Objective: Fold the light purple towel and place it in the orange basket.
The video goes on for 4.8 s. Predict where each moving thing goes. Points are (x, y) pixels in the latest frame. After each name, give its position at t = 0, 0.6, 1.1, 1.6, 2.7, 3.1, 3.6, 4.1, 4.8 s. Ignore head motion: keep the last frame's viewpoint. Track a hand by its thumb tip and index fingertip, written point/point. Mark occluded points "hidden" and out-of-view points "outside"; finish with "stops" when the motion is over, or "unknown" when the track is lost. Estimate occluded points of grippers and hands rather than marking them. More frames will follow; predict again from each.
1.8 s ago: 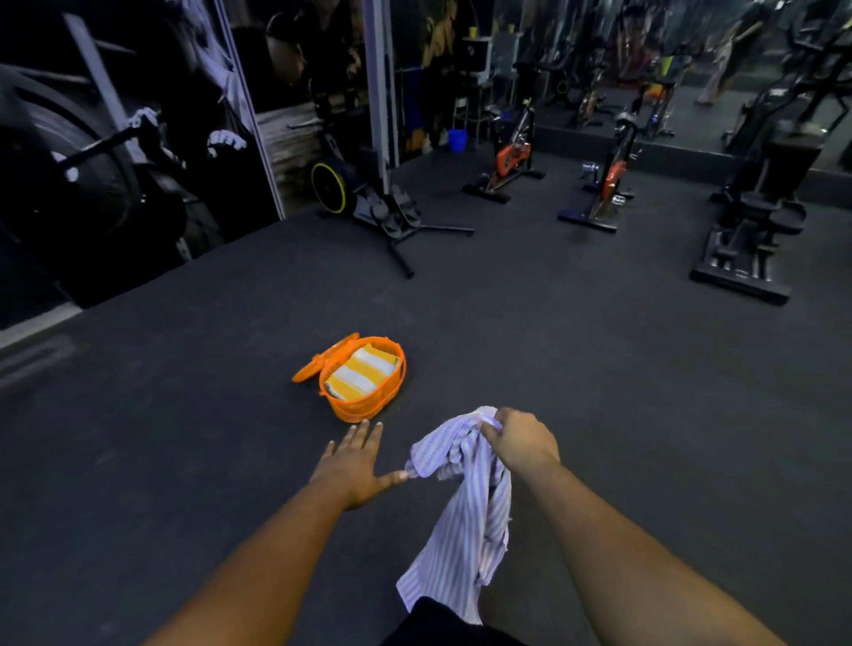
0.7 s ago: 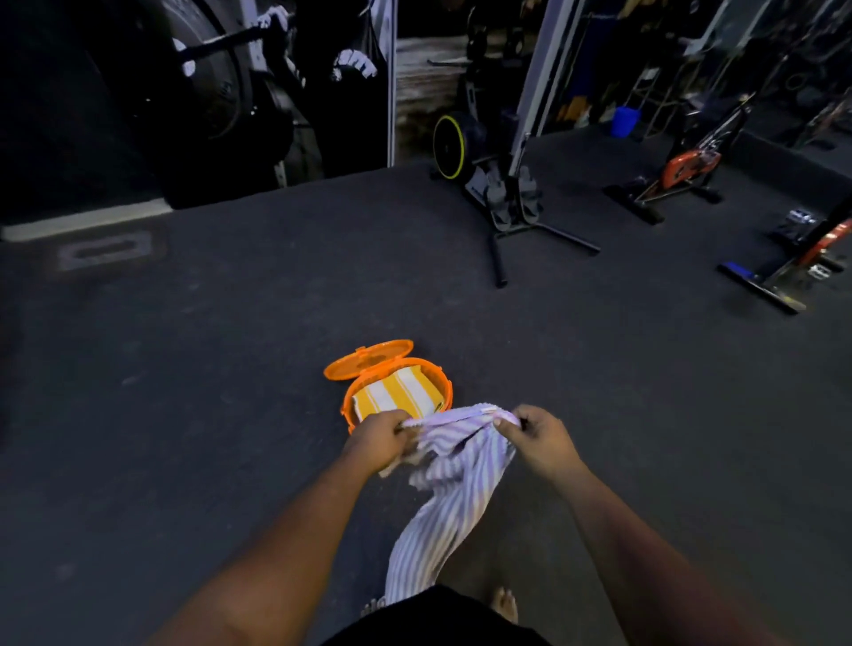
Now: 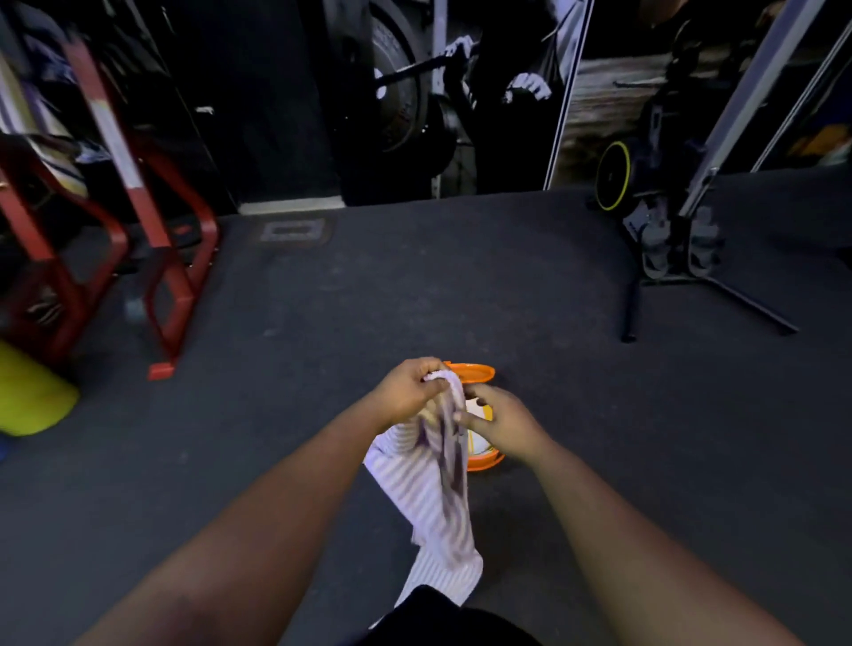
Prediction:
light purple striped towel: (433, 486) (409, 461) (384, 456) (369, 463) (360, 495) (362, 511) (367, 485) (378, 445) (393, 437)
left hand: (440, 382)/(445, 384) (400, 354)/(385, 367) (346, 380)/(326, 394) (301, 429)/(277, 438) (360, 404)/(367, 400) (365, 406)/(373, 408) (361, 373)/(369, 376) (272, 335)/(283, 321) (319, 337)/(327, 317)
right hand: (454, 418)/(457, 406) (455, 385)/(446, 372) (448, 361)/(463, 340) (465, 370)/(462, 375) (378, 398)/(374, 397) (371, 423)/(355, 427) (384, 435)/(392, 426) (508, 371)/(520, 364) (494, 341)/(496, 337)

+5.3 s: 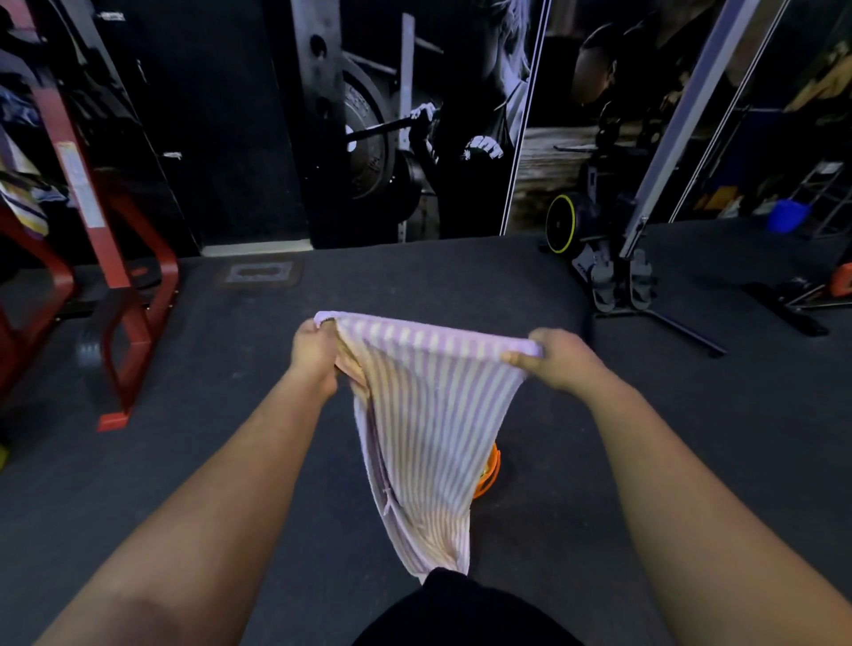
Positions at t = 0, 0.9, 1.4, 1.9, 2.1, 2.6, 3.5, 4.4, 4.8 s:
light purple striped towel: (423, 433) (431, 403) (445, 433) (435, 391) (421, 406) (431, 439) (434, 438) (444, 420) (435, 413)
left hand: (331, 328)/(340, 325) (409, 316)/(416, 331) (398, 393)/(404, 397) (369, 326)/(389, 326) (373, 333)/(376, 323) (368, 367)/(369, 371) (364, 377)/(362, 381) (355, 366)/(346, 352) (345, 342)/(335, 329)
right hand: (504, 354)/(536, 363) (448, 366)/(447, 357) (482, 329)/(491, 350) (487, 367)/(479, 364) (485, 366)/(480, 363) (496, 378)/(491, 372) (510, 373)/(508, 373) (532, 347)/(546, 328) (539, 358)/(551, 333)

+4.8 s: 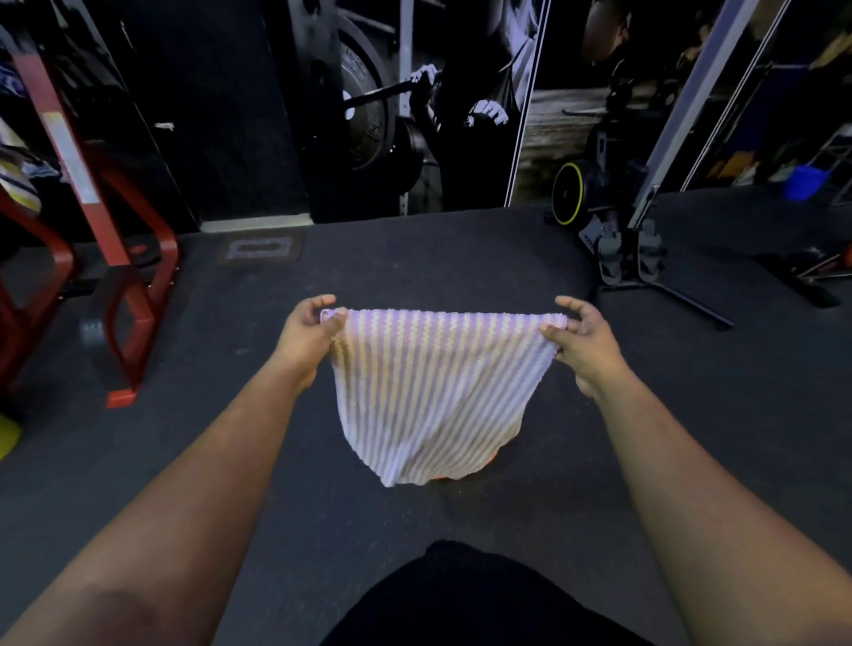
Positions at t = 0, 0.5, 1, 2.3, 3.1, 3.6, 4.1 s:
light purple striped towel: (437, 389) (440, 400) (434, 356) (424, 358) (435, 379) (431, 387) (424, 380)
left hand: (344, 318)/(334, 304) (349, 346)/(335, 332) (328, 270)/(326, 275) (320, 263)/(332, 267) (347, 314)/(349, 326) (321, 304)/(291, 301) (327, 342)/(318, 316)
right hand: (544, 333)/(557, 307) (548, 332)/(544, 313) (532, 299)/(544, 282) (527, 302)/(520, 306) (535, 307)/(544, 319) (538, 333)/(558, 306) (523, 342)/(529, 317)

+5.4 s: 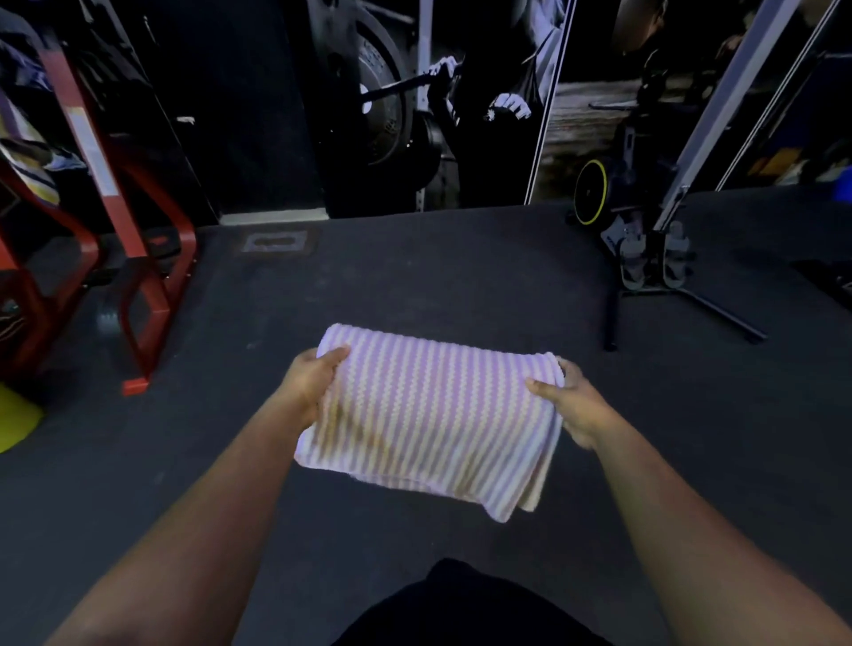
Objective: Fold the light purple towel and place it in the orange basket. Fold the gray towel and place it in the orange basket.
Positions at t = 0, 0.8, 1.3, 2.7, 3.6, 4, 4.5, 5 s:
light purple striped towel: (434, 416) (448, 378) (445, 406) (445, 438) (427, 412) (427, 412) hidden hidden
left hand: (349, 349)/(352, 361) (390, 375)/(381, 386) (400, 414)/(397, 422) (440, 443)/(424, 429) (433, 414)/(394, 416) (374, 499)/(313, 525) outside outside
right hand: (524, 377)/(537, 362) (499, 361)/(506, 368) (487, 401)/(494, 400) (450, 441)/(458, 426) (446, 402)/(443, 386) (376, 471)/(353, 441) outside outside

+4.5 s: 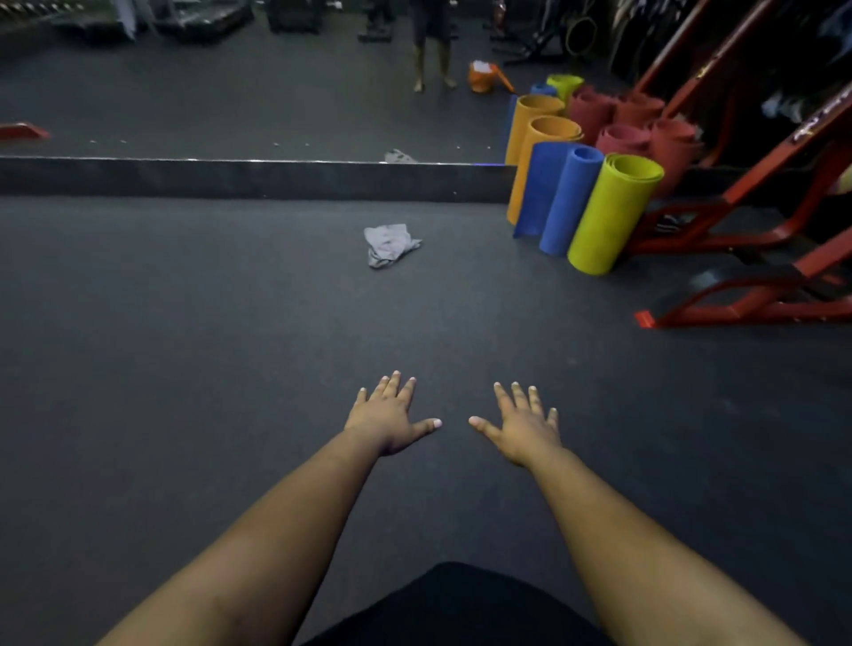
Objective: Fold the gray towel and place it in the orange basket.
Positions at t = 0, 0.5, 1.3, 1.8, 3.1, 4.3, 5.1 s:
gray towel: (389, 244) (389, 244) (389, 244) (389, 244) (388, 242) (373, 153) (308, 213)
left hand: (436, 413)/(406, 367) (387, 286)/(361, 262) (336, 190)/(321, 180) (337, 152)/(326, 146) (361, 252)/(357, 252) (352, 146)/(371, 147) (338, 198)/(375, 199)
right hand: (467, 410)/(496, 377) (411, 283)/(433, 261) (351, 184)/(374, 176) (349, 153)/(368, 151) (387, 258)/(387, 258) (378, 151)/(379, 157) (333, 214)/(332, 226)

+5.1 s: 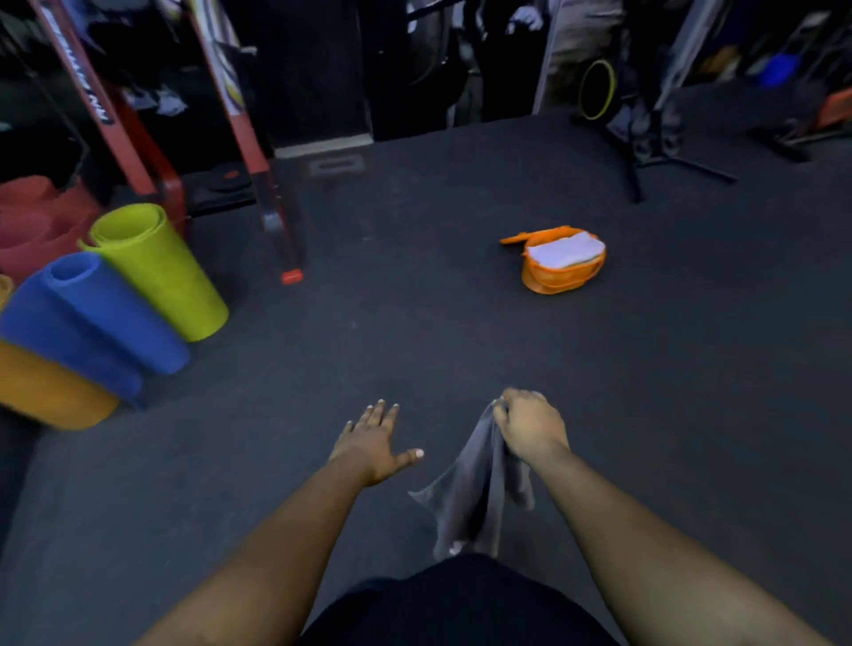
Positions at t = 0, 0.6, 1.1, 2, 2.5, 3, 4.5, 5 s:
gray towel: (477, 486) (637, 355) (695, 275) (671, 172) (648, 159) (661, 135) (650, 135) (650, 143)
left hand: (422, 449)/(392, 398) (576, 315)/(561, 280) (623, 248)/(605, 221) (657, 172)/(641, 163) (620, 126)/(622, 132) (645, 115)/(649, 119) (605, 82)/(614, 91) (606, 96)/(608, 105)
right hand: (500, 399)/(505, 409) (670, 283)/(676, 297) (701, 223)/(704, 231) (683, 126)/(685, 129) (694, 134)/(701, 134) (667, 94)/(676, 95) (675, 116)/(692, 111) (678, 109)/(689, 108)

